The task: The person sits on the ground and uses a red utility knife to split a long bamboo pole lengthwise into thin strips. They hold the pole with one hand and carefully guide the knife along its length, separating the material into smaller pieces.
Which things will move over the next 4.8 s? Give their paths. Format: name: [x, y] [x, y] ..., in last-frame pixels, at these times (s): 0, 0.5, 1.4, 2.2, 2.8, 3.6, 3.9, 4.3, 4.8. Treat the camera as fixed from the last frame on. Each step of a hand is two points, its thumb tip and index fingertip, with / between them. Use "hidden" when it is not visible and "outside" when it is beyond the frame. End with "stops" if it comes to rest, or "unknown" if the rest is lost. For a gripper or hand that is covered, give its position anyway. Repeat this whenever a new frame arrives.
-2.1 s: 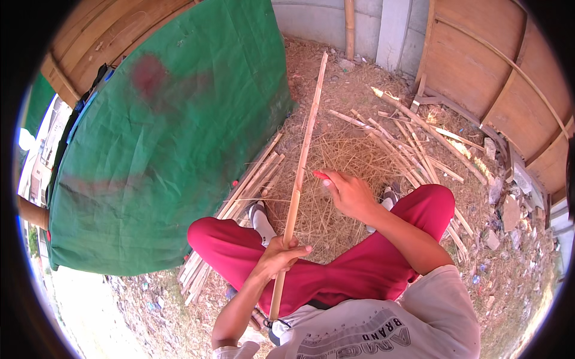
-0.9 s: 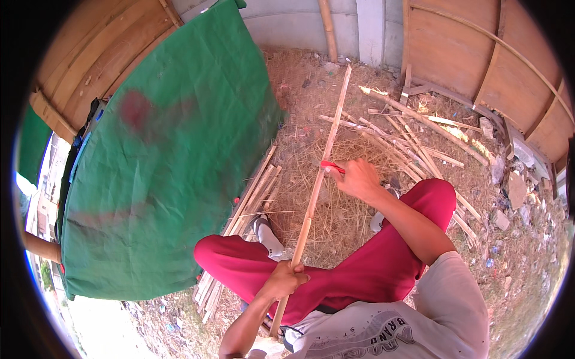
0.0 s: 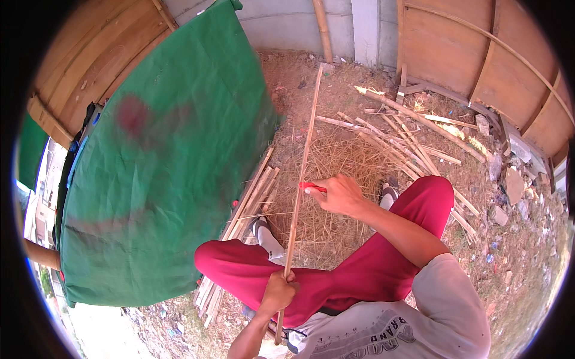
long bamboo strip: [299, 195] [303, 213] [316, 216] [311, 214] [305, 215] [311, 227] [314, 238] [306, 223] [282, 221]
red utility knife: [316, 188] [328, 168] [348, 150] [342, 169] [328, 187] [347, 155] [358, 142] [366, 132] [330, 181]
left hand: [296, 287]/[288, 286] [287, 306]/[282, 305] [275, 334]/[278, 334] [279, 331]/[282, 331] [285, 338]/[282, 335] [279, 350]/[275, 350] [275, 356]/[272, 354] [270, 347]/[270, 345] [252, 335]/[267, 343]
right hand: [312, 188]/[316, 184] [322, 173]/[324, 169] [346, 151]/[353, 150] [338, 172]/[339, 165] [325, 191]/[325, 184] [343, 157]/[347, 154] [359, 142]/[363, 139] [361, 132]/[362, 133] [323, 184]/[322, 180]

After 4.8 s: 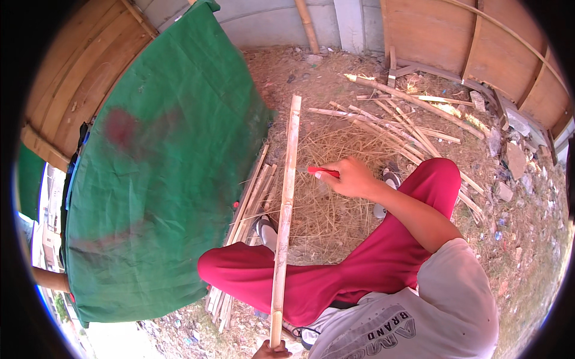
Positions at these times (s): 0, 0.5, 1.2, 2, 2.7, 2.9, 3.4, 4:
long bamboo strip: [285, 217] [294, 211] [301, 209] [296, 185] [297, 178] [299, 183] [296, 193] [308, 205]
red utility knife: [327, 172] [325, 179] [324, 184] [313, 204] [312, 191] [314, 191] [309, 186] [323, 162]
left hand: [266, 336]/[282, 342] [276, 335]/[286, 334] [299, 328]/[286, 332] [320, 263]/[300, 263] [320, 261]/[301, 259] [320, 263]/[302, 259] [316, 266]/[301, 264] [311, 291]/[304, 290]
right hand: [319, 176]/[318, 171] [319, 184]/[319, 179] [318, 189]/[318, 182] [309, 211]/[313, 201] [308, 195]/[310, 187] [309, 195]/[312, 188] [307, 189]/[312, 184] [321, 165]/[325, 163]

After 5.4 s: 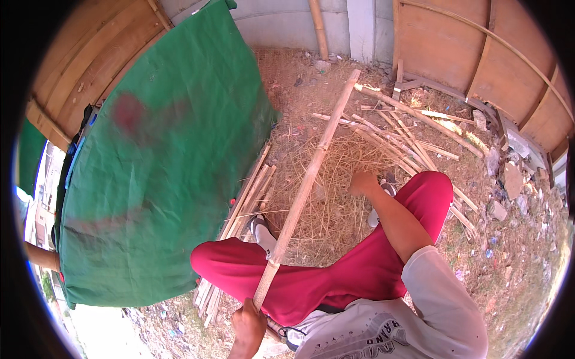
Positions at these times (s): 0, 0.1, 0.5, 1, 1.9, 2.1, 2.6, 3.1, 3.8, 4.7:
long bamboo strip: [303, 194] [296, 197] [283, 196] [256, 196] [244, 200] [245, 200] [249, 192] [287, 196] [322, 153] [330, 137]
red utility knife: hidden hidden [340, 153] [349, 144] [350, 148] [355, 148] [346, 160] [341, 167] [358, 139] [378, 135]
left hand: [254, 307]/[253, 308] [250, 305]/[249, 306] [242, 310]/[245, 312] [239, 309]/[241, 311] [248, 308]/[246, 310] [249, 308]/[246, 310] [258, 305]/[256, 306] [297, 306]/[277, 301] [221, 219]/[220, 206] [268, 276]/[247, 263]
right hand: [347, 189]/[357, 183] [348, 182]/[356, 177] [332, 151]/[338, 158] [343, 145]/[348, 147] [339, 146]/[341, 154] [342, 149]/[347, 155] [335, 167]/[348, 165] [319, 165]/[322, 169] [344, 123]/[348, 130] [367, 113]/[369, 124]

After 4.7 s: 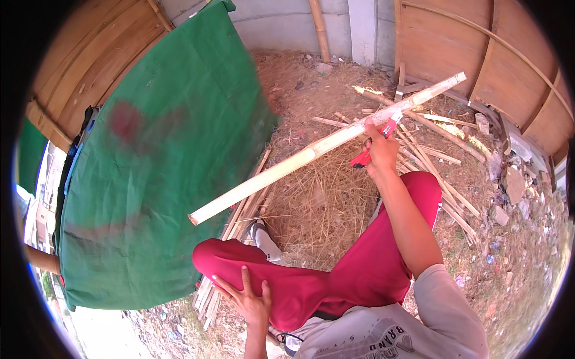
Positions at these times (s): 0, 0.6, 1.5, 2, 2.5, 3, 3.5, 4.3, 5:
long bamboo strip: [331, 142] [331, 139] [342, 122] [329, 130] [330, 133] [326, 132] [335, 145] [304, 167] [316, 190]
red utility knife: [379, 140] [376, 138] [363, 136] [367, 136] [366, 136] [371, 134] [370, 127] [320, 183] [340, 164]
left hand: [266, 281]/[245, 268] [222, 233]/[201, 212] [295, 145]/[294, 145] [284, 143]/[279, 139] [290, 147]/[290, 146] [238, 134]/[234, 136] [299, 226]/[280, 237] [318, 222]/[301, 231] [307, 250]/[302, 253]
right hand: [369, 117]/[370, 129] [365, 117]/[368, 126] [350, 117]/[353, 127] [356, 116]/[358, 125] [354, 117]/[356, 125] [359, 114]/[362, 125] [355, 112]/[357, 119] [316, 183]/[325, 181] [337, 167]/[346, 168]

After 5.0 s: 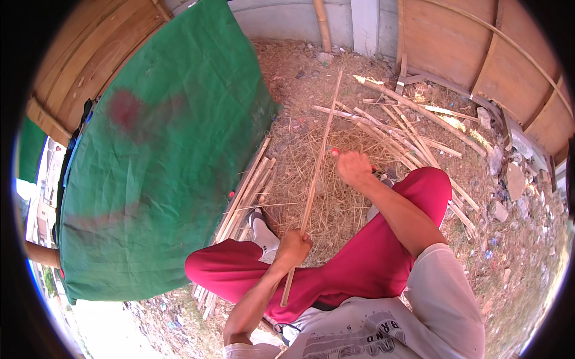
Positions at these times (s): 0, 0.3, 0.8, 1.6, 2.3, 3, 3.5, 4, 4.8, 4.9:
long bamboo strip: [315, 180] [305, 173] [301, 171] [313, 182] [297, 179] [298, 186] [306, 198] [303, 214] [301, 233] [300, 229]
red utility knife: [340, 153] [345, 147] [314, 181] [346, 148] [307, 198] [309, 194] [321, 168] [331, 160] [350, 144] [348, 143]
left hand: [306, 240]/[301, 243] [292, 254]/[281, 260] [300, 239]/[288, 243] [295, 264]/[287, 268] [297, 251]/[289, 254] [297, 253]/[293, 257] [295, 267]/[291, 271] [284, 304]/[277, 306] [270, 329]/[267, 331] [270, 329]/[264, 332]
right hand: [336, 157]/[345, 158] [343, 147]/[352, 153] [313, 184]/[321, 182] [340, 150]/[349, 155] [305, 202]/[317, 197] [306, 200]/[316, 195] [317, 178]/[324, 176] [331, 163]/[339, 163] [347, 147]/[354, 150] [344, 145]/[351, 148]

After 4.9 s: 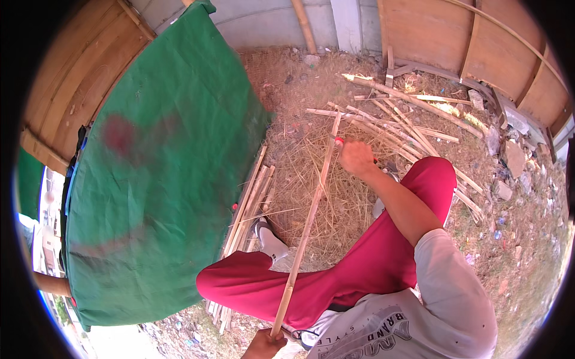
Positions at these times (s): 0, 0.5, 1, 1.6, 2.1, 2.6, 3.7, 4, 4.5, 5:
long bamboo strip: [306, 233] [292, 223] [325, 247] [301, 224] [304, 228] [325, 244] [322, 251] [299, 244] [291, 221] [298, 152]
red utility knife: [344, 143] [318, 167] [361, 148] [332, 178] [330, 179] [366, 137] [358, 149] [360, 136] [341, 161] [330, 158]
left hand: [288, 337]/[282, 341] [282, 326]/[276, 331] [288, 353]/[287, 355] [276, 340]/[275, 342] [285, 339]/[286, 344] outside [286, 358]/outside [284, 358]/outside [284, 350]/[275, 352] [305, 254]/[289, 253]
right hand: [340, 145]/[348, 147] [318, 170]/[328, 167] [355, 150]/[364, 155] [325, 181]/[327, 177] [327, 182]/[328, 178] [360, 136]/[368, 143] [355, 151]/[364, 153] [356, 138]/[367, 142] [326, 147]/[326, 165] [319, 129]/[309, 150]

